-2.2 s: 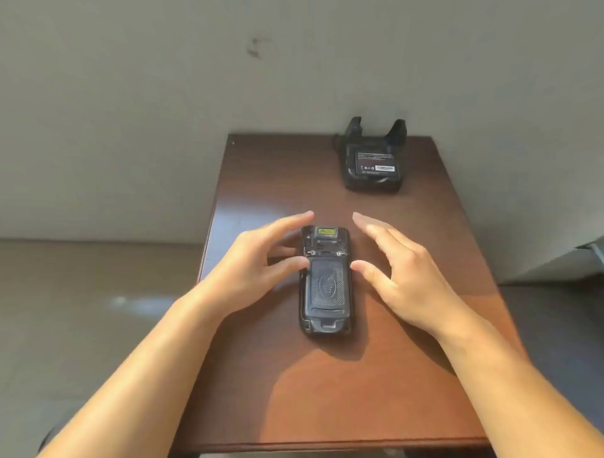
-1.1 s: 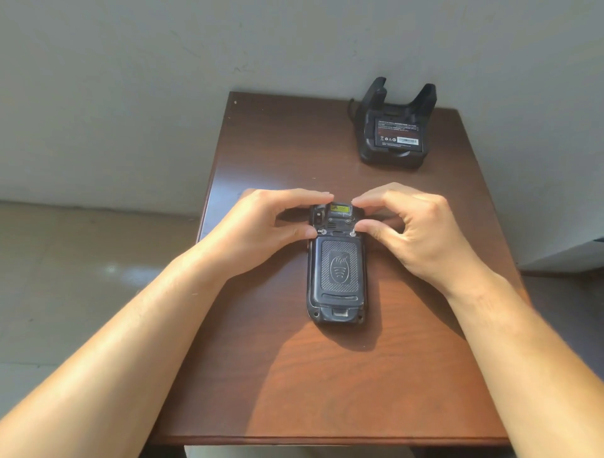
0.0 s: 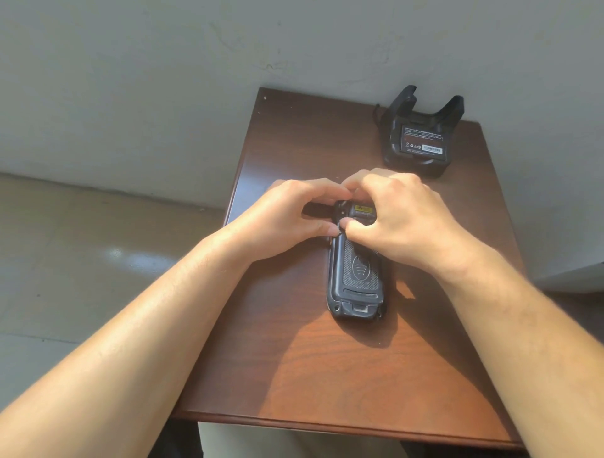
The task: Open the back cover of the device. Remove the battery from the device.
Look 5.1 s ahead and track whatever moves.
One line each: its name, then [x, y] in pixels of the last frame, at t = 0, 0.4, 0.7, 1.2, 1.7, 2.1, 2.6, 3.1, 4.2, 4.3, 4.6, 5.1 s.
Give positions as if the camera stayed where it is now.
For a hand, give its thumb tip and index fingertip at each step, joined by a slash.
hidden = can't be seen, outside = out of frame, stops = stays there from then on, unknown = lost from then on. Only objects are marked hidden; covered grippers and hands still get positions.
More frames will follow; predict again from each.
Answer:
black textured back cover: [360, 267] [360, 267] [360, 267] [360, 267] [355, 270] [360, 266] [368, 266] [439, 289] [440, 298] stops
right hand: [341, 219]/[339, 192] [347, 220]/[340, 190] [348, 220]/[342, 190] [352, 314]/[351, 217] [343, 332]/[334, 224] [350, 329]/[339, 224] [374, 255]/[359, 218] [441, 270]/[419, 247] [394, 269]/[386, 224] [365, 294]/[356, 233] [351, 302]/[339, 235] [356, 293]/[344, 217]

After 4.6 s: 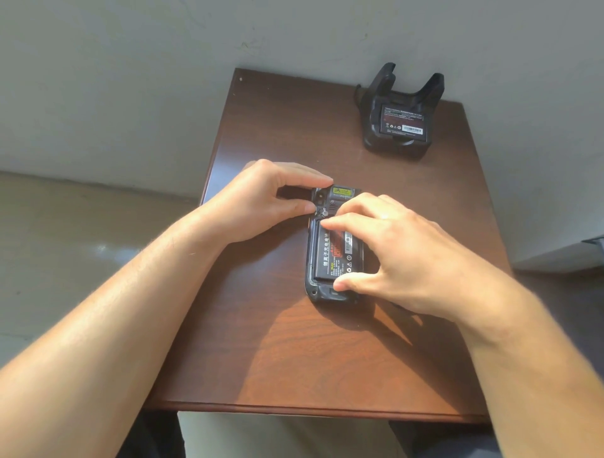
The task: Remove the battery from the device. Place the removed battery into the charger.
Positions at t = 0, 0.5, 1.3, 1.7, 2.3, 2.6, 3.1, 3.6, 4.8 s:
black battery with orange-marked label: [336, 251] [335, 250] [334, 248] [332, 249] [365, 212] [426, 171] [412, 182] [421, 189] [421, 189]
right hand: [328, 285]/[316, 218] [333, 276]/[320, 199] [333, 278]/[317, 210] [338, 280]/[318, 213] [358, 245]/[361, 182] [412, 182]/[437, 152] [394, 183]/[442, 169] [410, 144]/[455, 110] [399, 140]/[404, 117]

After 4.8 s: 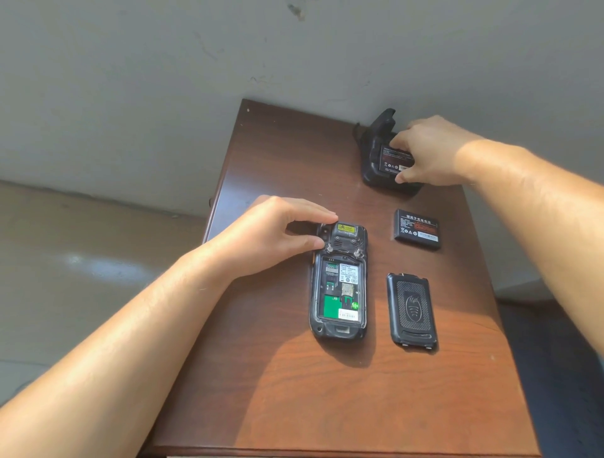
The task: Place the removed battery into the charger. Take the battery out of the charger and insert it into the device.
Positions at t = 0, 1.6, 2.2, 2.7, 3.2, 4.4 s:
black textured back cover: [412, 311] [412, 311] [412, 311] hidden hidden [426, 286]
black battery with red and white text label: [398, 161] [346, 301] [343, 294] [341, 287] stops
right hand: [397, 180]/[402, 159] [373, 321]/[342, 281] [342, 321]/[340, 282] [341, 314]/[343, 265] [334, 318]/[351, 231] [440, 275]/[448, 253]

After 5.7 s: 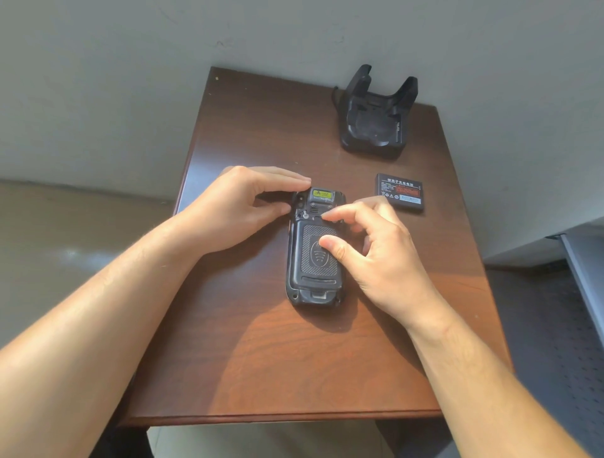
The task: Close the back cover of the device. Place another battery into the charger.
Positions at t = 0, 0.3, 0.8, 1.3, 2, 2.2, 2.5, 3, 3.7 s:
black battery with orange-marked label: [400, 192] [400, 192] [400, 192] [400, 192] [400, 192] [400, 192] [400, 192] [395, 187] [378, 104]
left hand: [285, 207]/[305, 181] [306, 209]/[311, 181] [307, 221]/[307, 214] [305, 220]/[304, 212] [305, 219]/[295, 215] [304, 220]/[294, 218] [305, 218]/[292, 211] [274, 202]/[292, 199] [260, 211]/[286, 206]
right hand: [323, 240]/[326, 217] [321, 241]/[336, 205] [321, 238]/[337, 215] [320, 236]/[339, 220] [322, 237]/[343, 218] [321, 237]/[345, 216] [330, 229]/[348, 206] [392, 201]/[387, 168] [381, 130]/[370, 96]

